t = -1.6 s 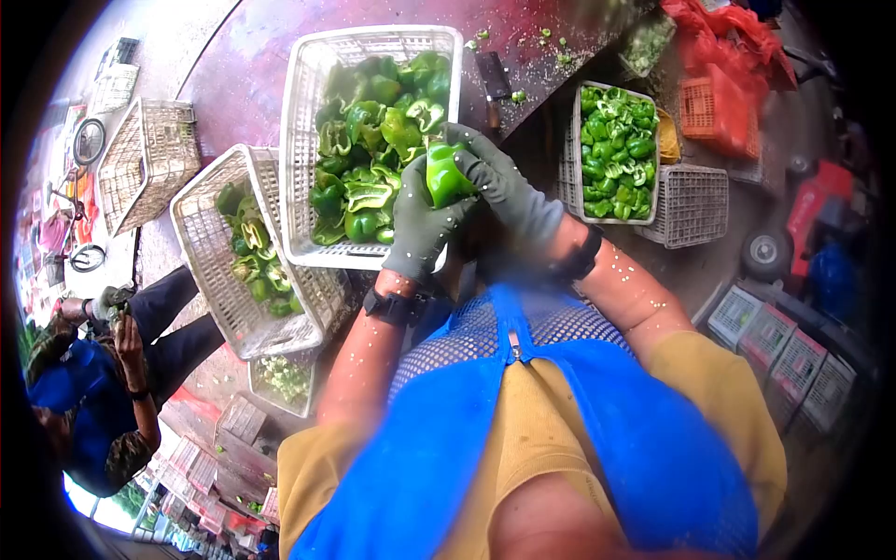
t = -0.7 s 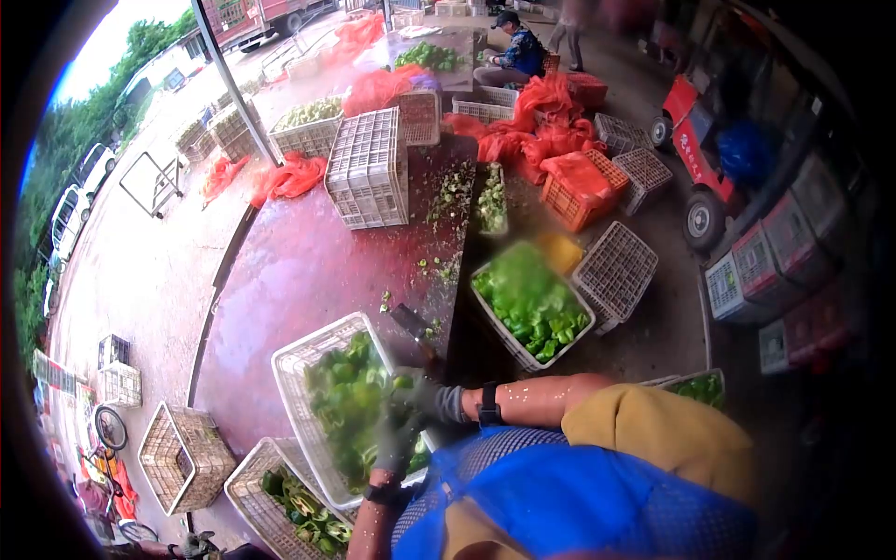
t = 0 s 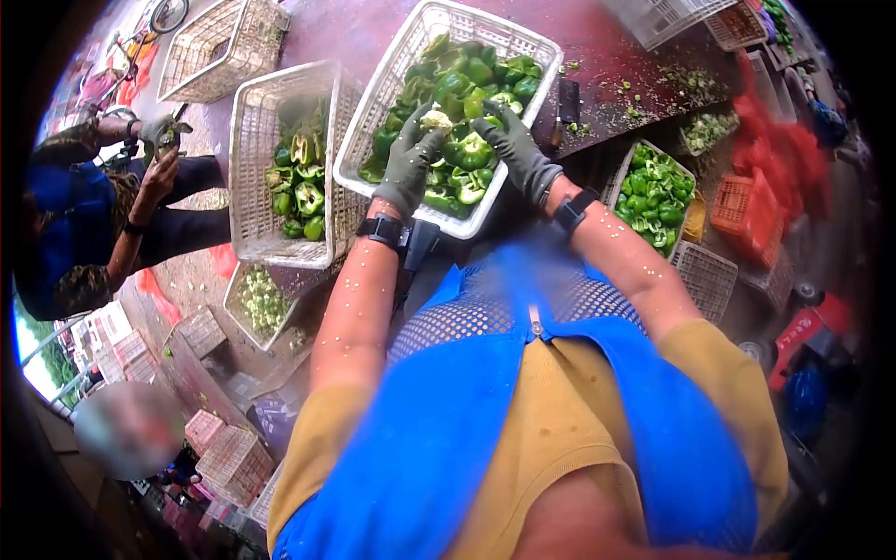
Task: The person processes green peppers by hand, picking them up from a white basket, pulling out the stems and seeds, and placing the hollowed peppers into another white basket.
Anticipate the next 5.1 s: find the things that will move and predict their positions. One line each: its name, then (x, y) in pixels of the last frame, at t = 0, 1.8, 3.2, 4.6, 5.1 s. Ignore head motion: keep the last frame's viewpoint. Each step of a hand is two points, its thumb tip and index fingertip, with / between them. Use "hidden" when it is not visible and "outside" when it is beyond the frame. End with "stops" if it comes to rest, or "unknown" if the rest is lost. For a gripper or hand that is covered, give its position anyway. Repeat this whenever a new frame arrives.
green bell pepper: hidden (295, 181) (466, 178) hidden hidden
orange and green pepper: hidden hidden hidden (347, 180) (425, 172)
left hand: (441, 126)/(437, 104) (295, 165)/(297, 158) (454, 175)/(457, 162) (311, 185)/(300, 164) (412, 205)/(401, 182)
right hand: (472, 115)/(479, 97) (579, 102)/(586, 93) (468, 149)/(468, 140) (308, 173)/(311, 152) (385, 199)/(388, 161)

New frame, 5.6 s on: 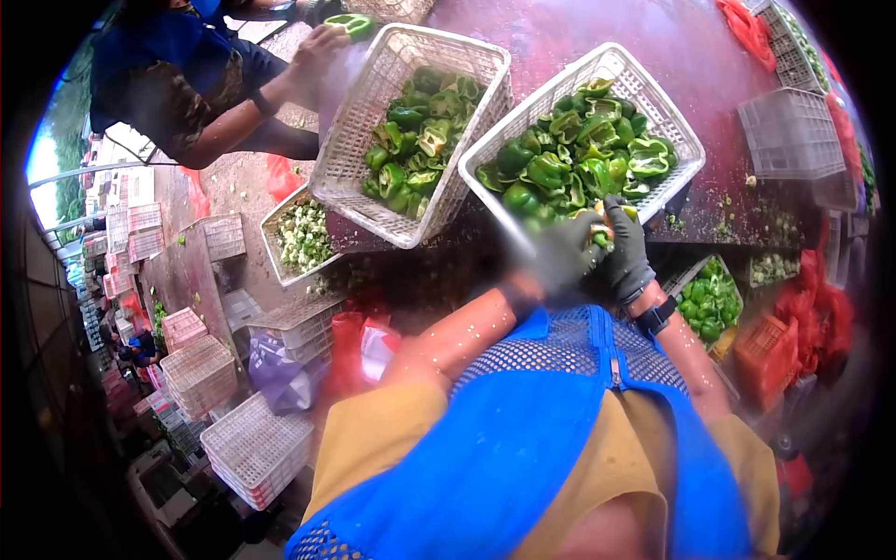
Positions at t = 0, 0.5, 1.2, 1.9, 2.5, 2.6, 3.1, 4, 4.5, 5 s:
orange and green pepper: (605, 224) (620, 136) stops
green bell pepper: hidden hidden (401, 124) (488, 171) (555, 220) (570, 214) (664, 306) hidden hidden hidden
green bell pepper: hidden hidden hidden hidden hidden hidden hidden (389, 173) (443, 145) (546, 206)
left hand: (600, 242)/(598, 221) (468, 216)/(472, 191) (402, 133)/(399, 125) (494, 179)/(497, 159) (517, 164)/(525, 162) (523, 161)/(531, 155) (593, 245)/(596, 230) (402, 178)/(383, 168) (429, 171)/(435, 142) (548, 214)/(562, 197)
right hand: (606, 197)/(600, 198) (609, 182)/(609, 180) (552, 225)/(555, 228) (493, 150)/(495, 149) (566, 199)/(566, 195) (579, 186)/(580, 179) (660, 298)/(676, 293) (597, 238)/(607, 225) (447, 156)/(449, 138) (556, 228)/(548, 176)

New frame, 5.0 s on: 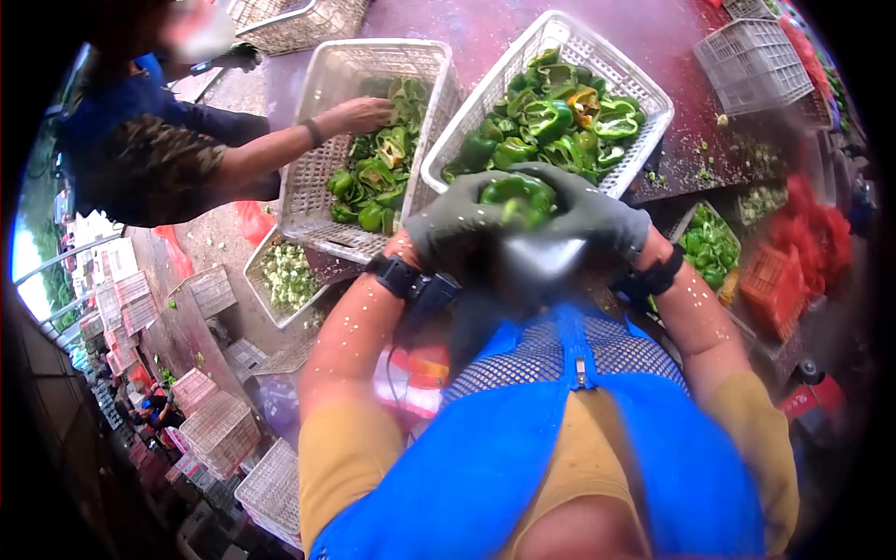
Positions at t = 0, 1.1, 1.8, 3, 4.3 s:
green bell pepper: (518, 200) (559, 206) hidden hidden hidden
green bell pepper: hidden hidden hidden (480, 168) (546, 198)
left hand: (522, 209)/(533, 187) (505, 156)/(509, 157) (401, 188)/(398, 176) (460, 192)/(457, 171) (504, 187)/(501, 181)
right hand: (534, 222)/(513, 167) (581, 183)/(571, 186) (547, 230)/(546, 223) (494, 194)/(488, 144) (560, 195)/(553, 176)

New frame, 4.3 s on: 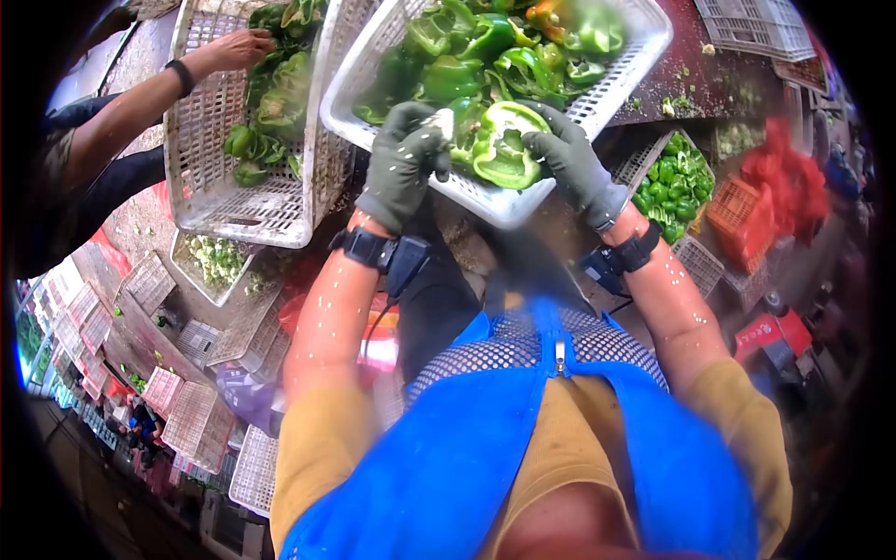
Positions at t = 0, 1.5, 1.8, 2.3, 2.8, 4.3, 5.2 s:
green bell pepper: (507, 144) (440, 116) hidden hidden hidden hidden hidden
green pepper piece: hidden (356, 111) (403, 119) hidden hidden hidden hidden
green pepper with orange tinge: hidden hidden hidden (323, 164) (291, 156) hidden (348, 112)
left hand: (440, 129)/(435, 119) (380, 143)/(367, 126) (372, 153)/(369, 143) (306, 152)/(297, 152) (292, 152)/(293, 140) (313, 120)/(304, 110) (323, 121)/(342, 94)
right hand: (526, 135)/(513, 105) (351, 120)/(357, 105) (418, 77)/(405, 99) (419, 121)/(404, 90) (418, 117)/(403, 85) (420, 113)/(405, 84) (352, 134)/(341, 105)

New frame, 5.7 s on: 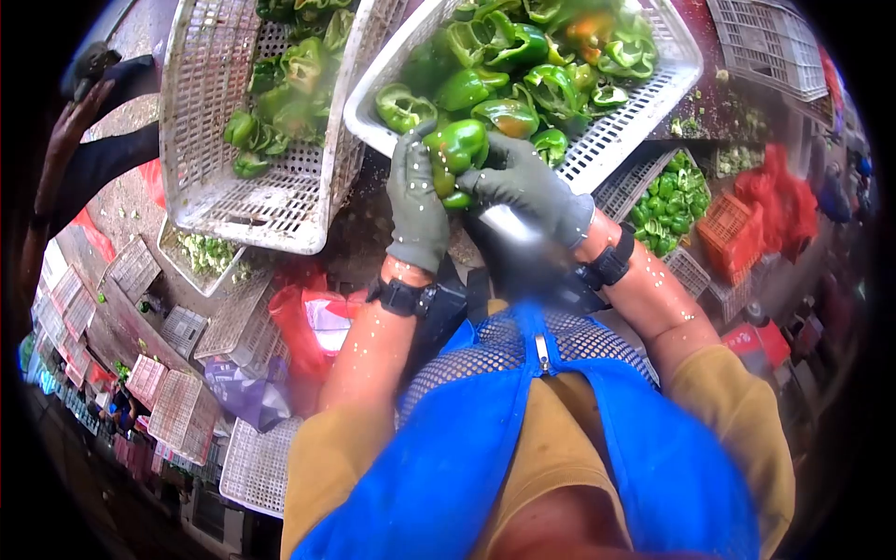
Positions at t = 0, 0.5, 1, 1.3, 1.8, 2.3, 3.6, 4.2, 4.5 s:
green pepper with orange tinge: (458, 146) (519, 109) hidden hidden hidden hidden hidden hidden hidden
small green pepper: (451, 190) (476, 161) (454, 67) (474, 55) (379, 25) hidden hidden hidden hidden
green bell pepper: hidden hidden hidden hidden hidden (288, 112) (503, 102) hidden hidden
left hand: (416, 138)/(432, 119) (500, 164)/(485, 123) (482, 66)/(468, 53) (488, 64)/(469, 33) (369, 52)/(349, 9) (305, 103)/(299, 107) (397, 143)/(387, 114) (325, 89)/(294, 99) (347, 101)/(331, 100)
right hand: (464, 178)/(447, 150) (480, 194)/(484, 176) (514, 91)/(512, 79) (472, 88)/(470, 81) (452, 149)/(442, 133) (374, 205)/(363, 196) (516, 76)/(516, 57) (427, 168)/(413, 140) (425, 168)/(412, 139)

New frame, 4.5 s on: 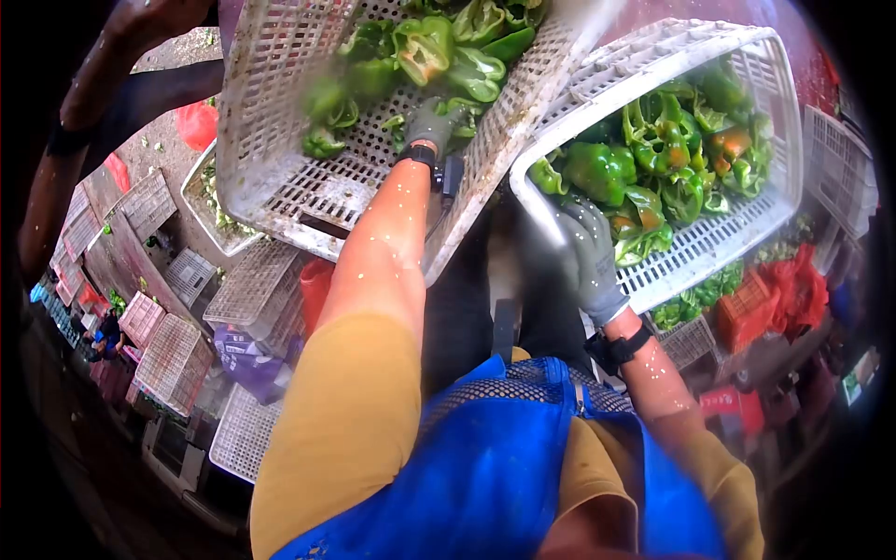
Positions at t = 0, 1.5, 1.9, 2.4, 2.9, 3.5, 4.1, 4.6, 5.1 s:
pale green pepper half: hidden hidden hidden hidden hidden hidden (474, 66) (461, 70) (680, 212)
left hand: (462, 105)/(437, 94) (440, 121)/(394, 99) (466, 120)/(429, 94) (469, 113)/(467, 98) (497, 81)/(499, 49) (434, 41)/(441, 27) (458, 76)/(411, 60) (456, 52)/(449, 39) (526, 27)/outside
right hand: (566, 247)/(564, 213) (560, 264)/(568, 224) (561, 267)/(569, 227) (561, 264)/(569, 226) (563, 265)/(571, 228) stops

